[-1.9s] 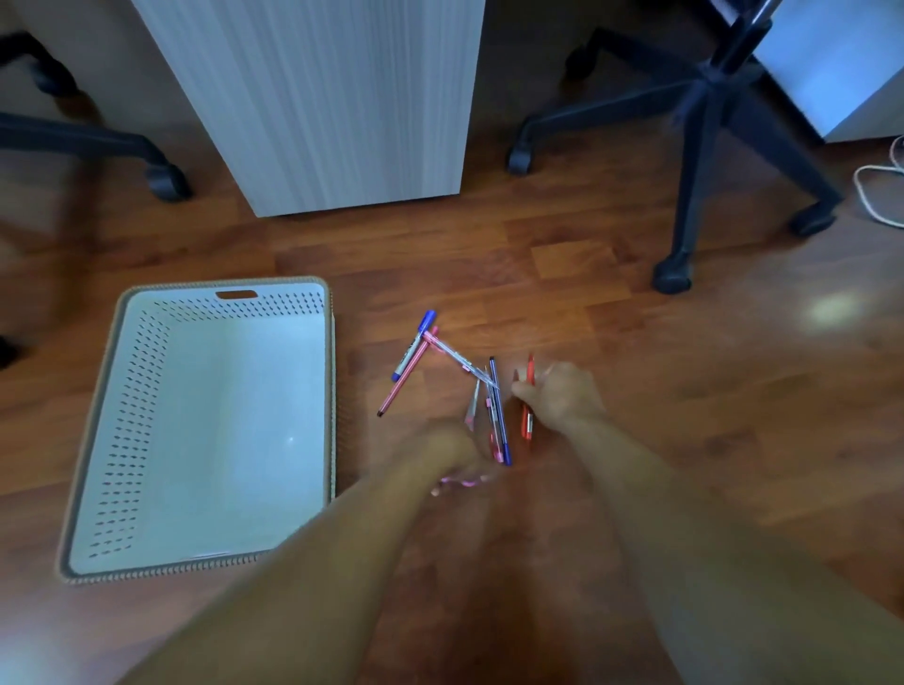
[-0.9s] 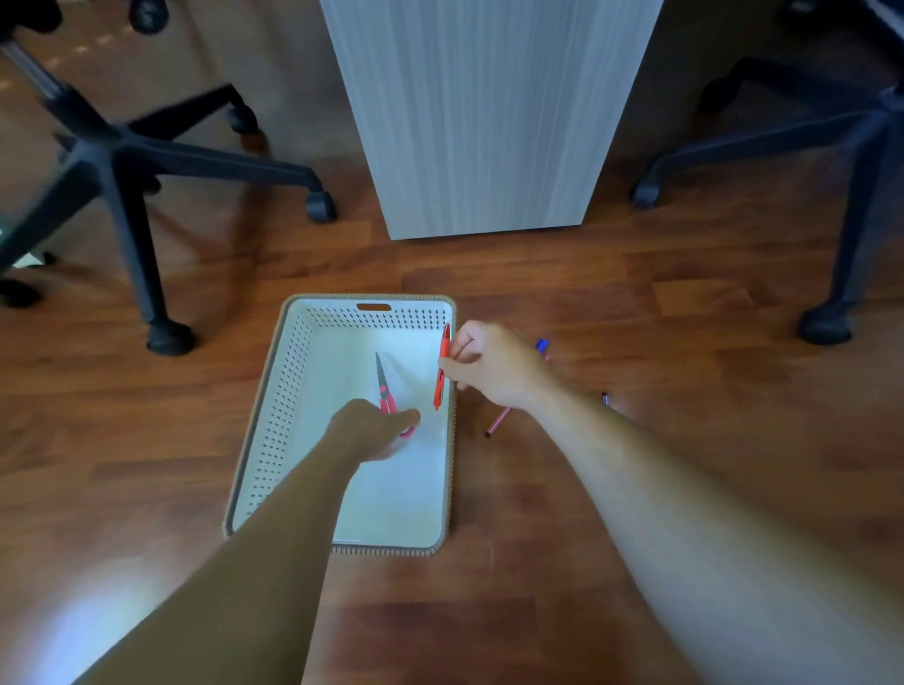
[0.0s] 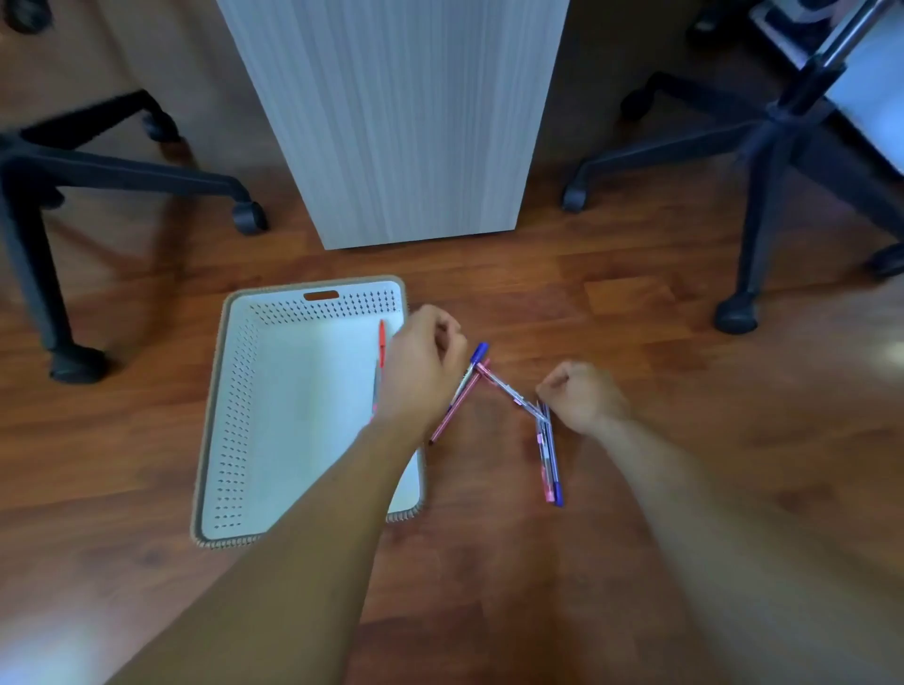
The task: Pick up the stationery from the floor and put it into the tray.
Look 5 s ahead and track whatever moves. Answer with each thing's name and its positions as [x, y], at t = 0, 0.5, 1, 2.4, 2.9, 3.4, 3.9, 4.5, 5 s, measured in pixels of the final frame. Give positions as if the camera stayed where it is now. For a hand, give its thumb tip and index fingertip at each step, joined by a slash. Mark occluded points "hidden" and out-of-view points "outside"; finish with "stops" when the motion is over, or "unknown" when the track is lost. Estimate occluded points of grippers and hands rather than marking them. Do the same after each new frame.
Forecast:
white perforated tray: [311, 407] [311, 407] [311, 407] [311, 407] [311, 407] [311, 407] [311, 407] [311, 407] [380, 392]
solid pink pen: [456, 405] [456, 405] [486, 372] [417, 393] stops
slim blue pen: [552, 453] [548, 451] [550, 406] hidden [481, 365] stops
blue-capped white marker: [468, 374] [468, 374] [468, 374] [468, 374] [468, 379] [477, 397] [397, 294] [429, 353] [429, 353]
clear pen with pink cap: [544, 459] [544, 459] [544, 459] [544, 459] [552, 456] [552, 443] [455, 338] [480, 377] [480, 377]
left hand: [452, 332]/[456, 340] [450, 418]/[449, 402] [484, 399]/[480, 399] [457, 344]/[456, 358] [453, 405]/[455, 394] [477, 426]/[468, 428] [409, 332]/[401, 357] [361, 409]/[356, 421] [345, 330]/[358, 324]
right hand: [545, 385]/[548, 398] [541, 449]/[558, 461] [543, 404]/[559, 428] [519, 381]/[545, 405] [543, 455]/[561, 465] [541, 444]/[563, 455] [446, 341]/[458, 362] [413, 384]/[413, 377] [505, 345]/[506, 350]

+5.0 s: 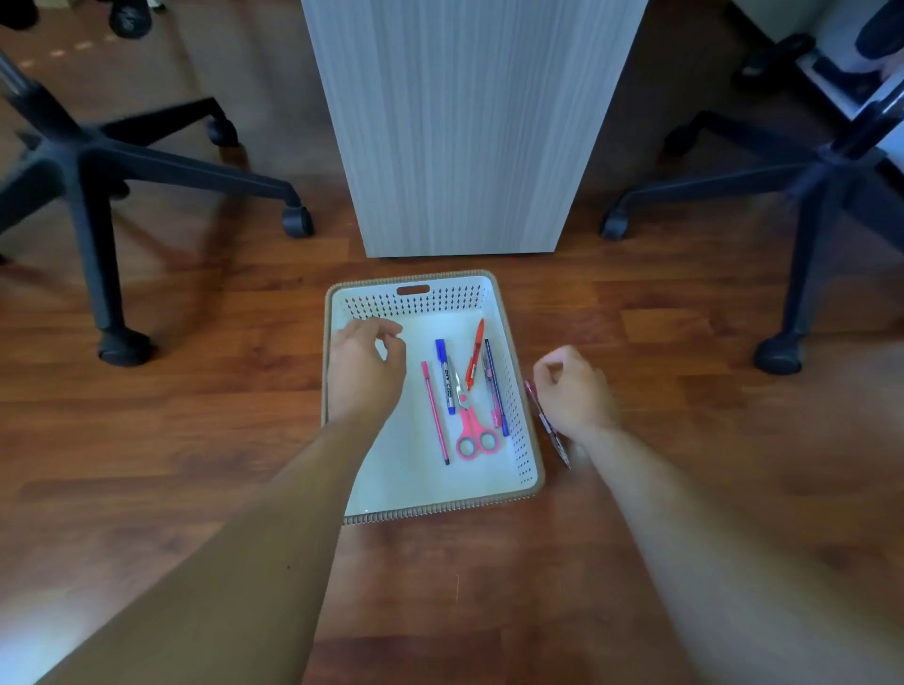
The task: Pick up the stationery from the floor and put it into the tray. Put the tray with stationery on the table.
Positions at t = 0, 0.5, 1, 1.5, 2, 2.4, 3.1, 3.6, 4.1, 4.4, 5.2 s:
white perforated tray: [427, 394] [427, 395] [428, 394] [429, 396] [441, 402] [448, 413] hidden hidden hidden hidden hidden
clear pen with pink cap: [548, 425] [543, 424] [501, 328] [452, 242] stops
left hand: [386, 334]/[398, 329] [345, 410]/[345, 338] [341, 410]/[337, 336] [336, 379]/[344, 380] [352, 381]/[362, 384] [358, 394]/[368, 400] unknown
right hand: [541, 363]/[541, 368] [540, 444]/[558, 453] [508, 342]/[513, 348] [484, 365]/[484, 367] [526, 407]/[518, 412] [543, 404]/[535, 410] unknown

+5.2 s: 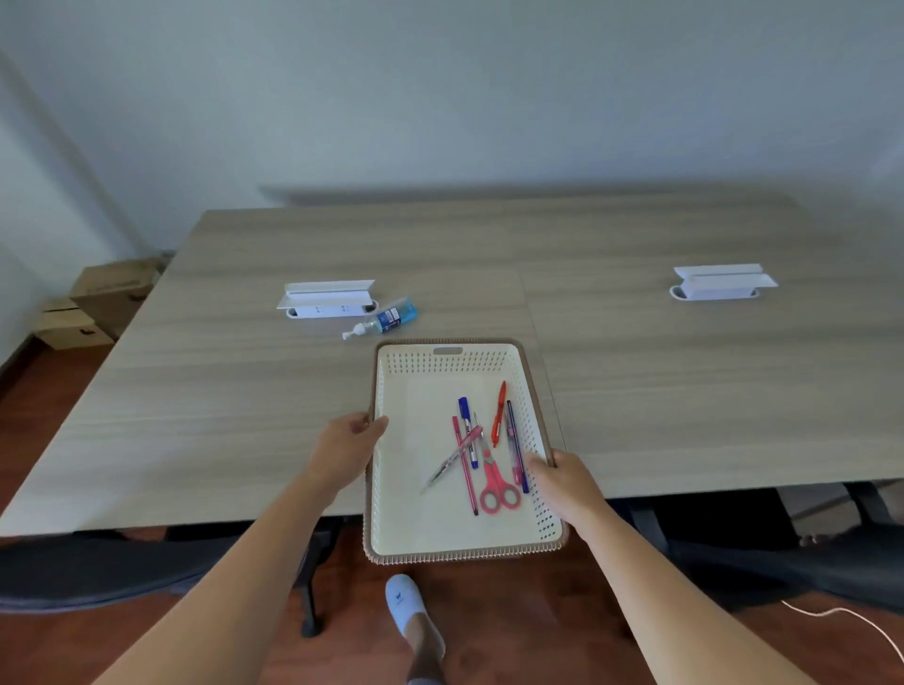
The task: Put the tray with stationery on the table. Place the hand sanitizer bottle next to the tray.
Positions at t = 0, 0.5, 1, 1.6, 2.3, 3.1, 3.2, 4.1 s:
white perforated tray: [456, 446] [459, 366] [466, 364] [475, 348] [491, 318] stops
left hand: [386, 417]/[392, 429] [397, 352]/[402, 362] [419, 361]/[416, 355] [408, 347]/[382, 332] [422, 350]/[434, 351] [357, 326]/[359, 345] [353, 323]/[360, 341] [369, 266]/[372, 260]
right hand: [530, 451]/[519, 463] [520, 377]/[514, 391] [531, 383]/[518, 371] [552, 348]/[545, 348] [540, 291]/[532, 288] [420, 287]/[420, 283] [403, 296]/[402, 290] [384, 313]/[396, 299]

